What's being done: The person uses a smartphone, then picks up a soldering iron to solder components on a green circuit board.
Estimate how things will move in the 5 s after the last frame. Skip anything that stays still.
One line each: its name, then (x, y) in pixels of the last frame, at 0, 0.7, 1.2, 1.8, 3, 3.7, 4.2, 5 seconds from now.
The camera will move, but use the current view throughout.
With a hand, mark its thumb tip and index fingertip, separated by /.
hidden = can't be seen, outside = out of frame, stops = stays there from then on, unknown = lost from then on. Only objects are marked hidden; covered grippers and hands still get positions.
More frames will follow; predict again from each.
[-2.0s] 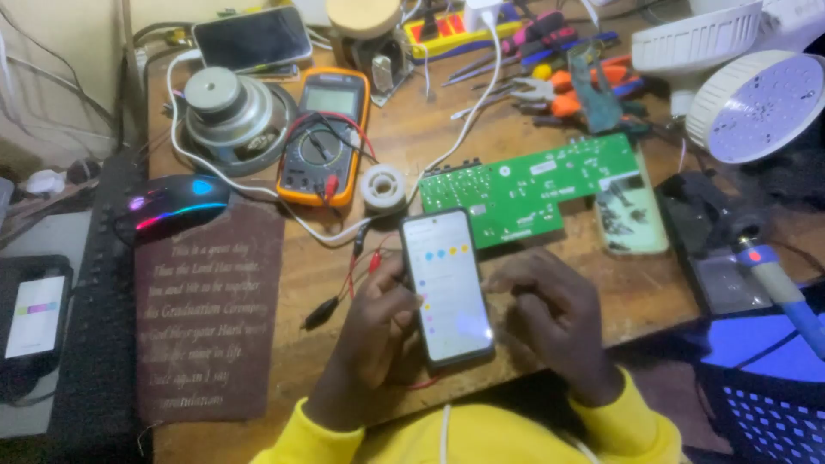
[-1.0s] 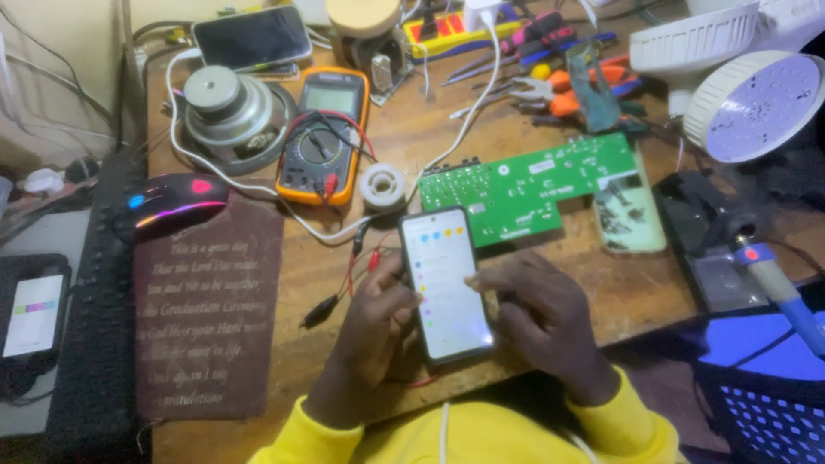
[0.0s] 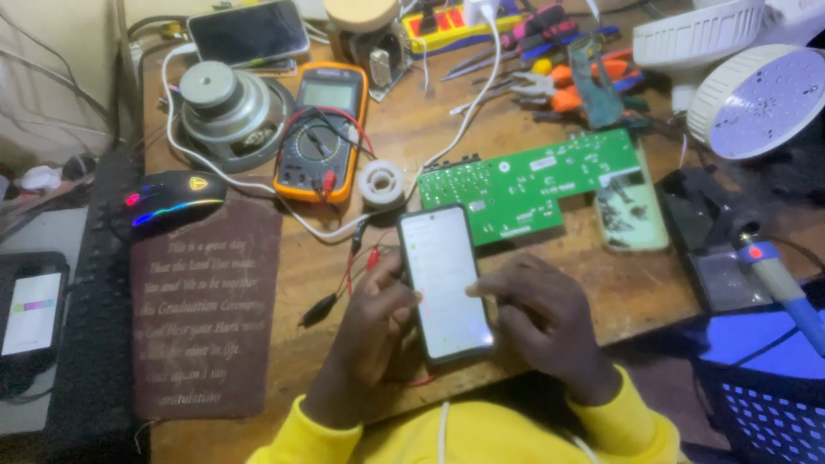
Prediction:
right hand: (504, 301)/(473, 289) (504, 299)/(474, 287) (499, 299)/(473, 285) (504, 297)/(474, 280) (500, 292)/(472, 263) (491, 303)/(464, 276) (490, 299)/(464, 271) (488, 302)/(466, 284)

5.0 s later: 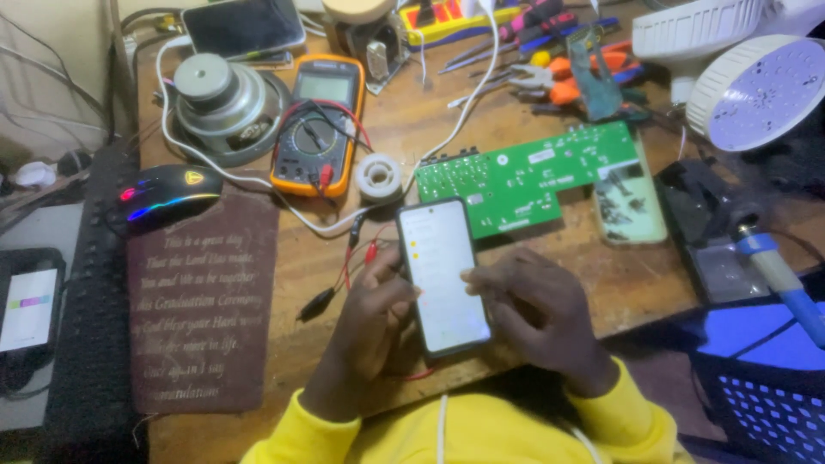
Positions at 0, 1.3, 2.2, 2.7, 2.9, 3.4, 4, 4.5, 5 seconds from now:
black smartphone with lit screen: (443, 278) (444, 278) (445, 278) (446, 278) (447, 278) (446, 277) (444, 246) stops
left hand: (422, 290)/(434, 245) (422, 293)/(434, 245) (419, 290)/(432, 246) (422, 291)/(435, 245) (422, 292)/(433, 247) (424, 282)/(438, 239) (413, 238)/(442, 206) (417, 239)/(440, 205) (415, 245)/(436, 202)
right hand: (487, 295)/(464, 277) (495, 287)/(467, 270) (494, 299)/(468, 284) (491, 289)/(468, 269) (487, 298)/(463, 280) (496, 282)/(473, 264) (483, 276)/(469, 262) (482, 270)/(467, 257) (479, 267)/(466, 247)

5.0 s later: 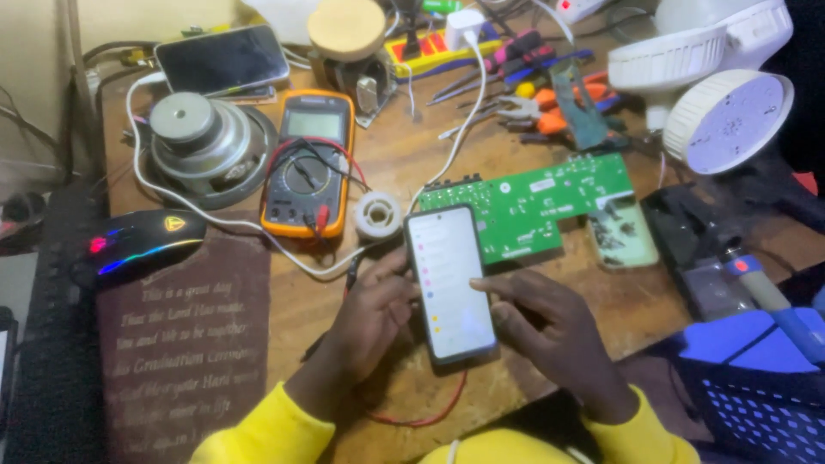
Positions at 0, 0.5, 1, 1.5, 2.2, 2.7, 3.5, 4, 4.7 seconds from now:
right hand: (496, 308)/(478, 286) (496, 307)/(478, 290) (495, 313)/(476, 285) (497, 312)/(476, 296) (496, 311)/(474, 299) (497, 316)/(476, 300) stops

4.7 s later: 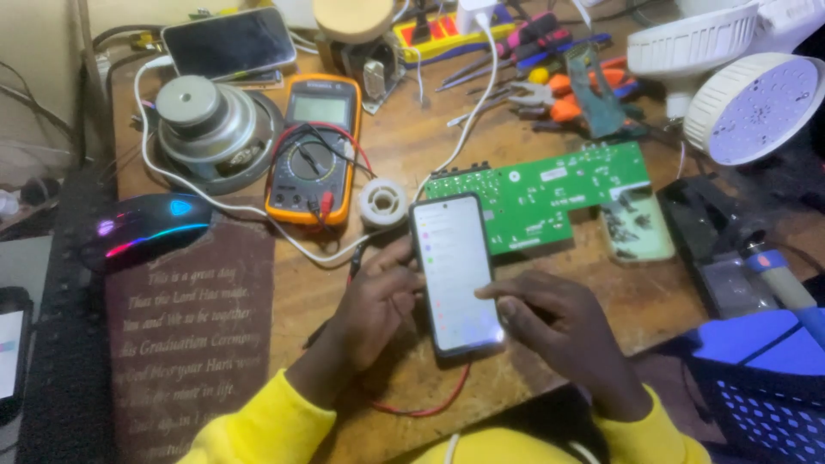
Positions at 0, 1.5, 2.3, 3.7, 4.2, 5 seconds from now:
right hand: (503, 303)/(482, 295) (503, 300)/(485, 273) (502, 301)/(482, 279) (499, 302)/(480, 287) (501, 304)/(482, 280) (502, 307)/(483, 298)

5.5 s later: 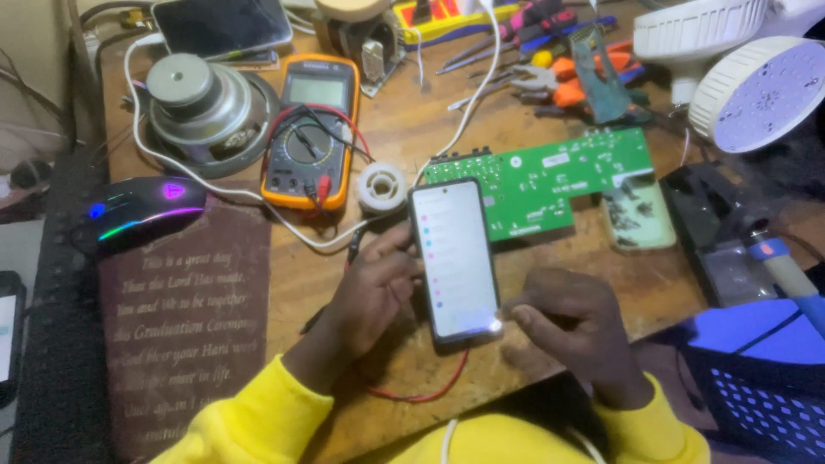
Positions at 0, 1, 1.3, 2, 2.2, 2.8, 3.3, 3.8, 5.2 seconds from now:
right hand: (511, 308)/(508, 319) (490, 315)/(467, 293) (472, 309)/(450, 287) (503, 293)/(490, 292) (511, 288)/(499, 302) (491, 319)/(480, 320) (502, 301)/(494, 309) (496, 328)/(489, 326) (508, 354)/(466, 351)

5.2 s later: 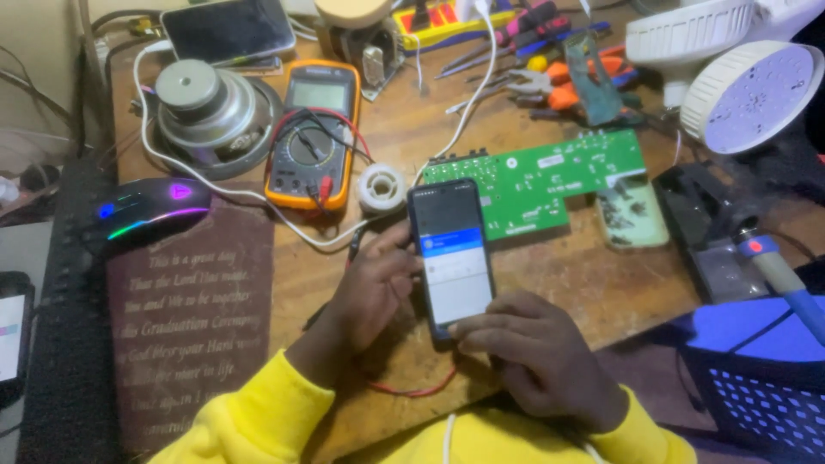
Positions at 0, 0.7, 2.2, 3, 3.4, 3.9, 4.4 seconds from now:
right hand: (504, 347)/(463, 344) (507, 324)/(487, 318) (518, 277)/(493, 260) (502, 317)/(472, 301) (490, 314)/(458, 300) (498, 311)/(474, 304) (507, 307)/(483, 292)

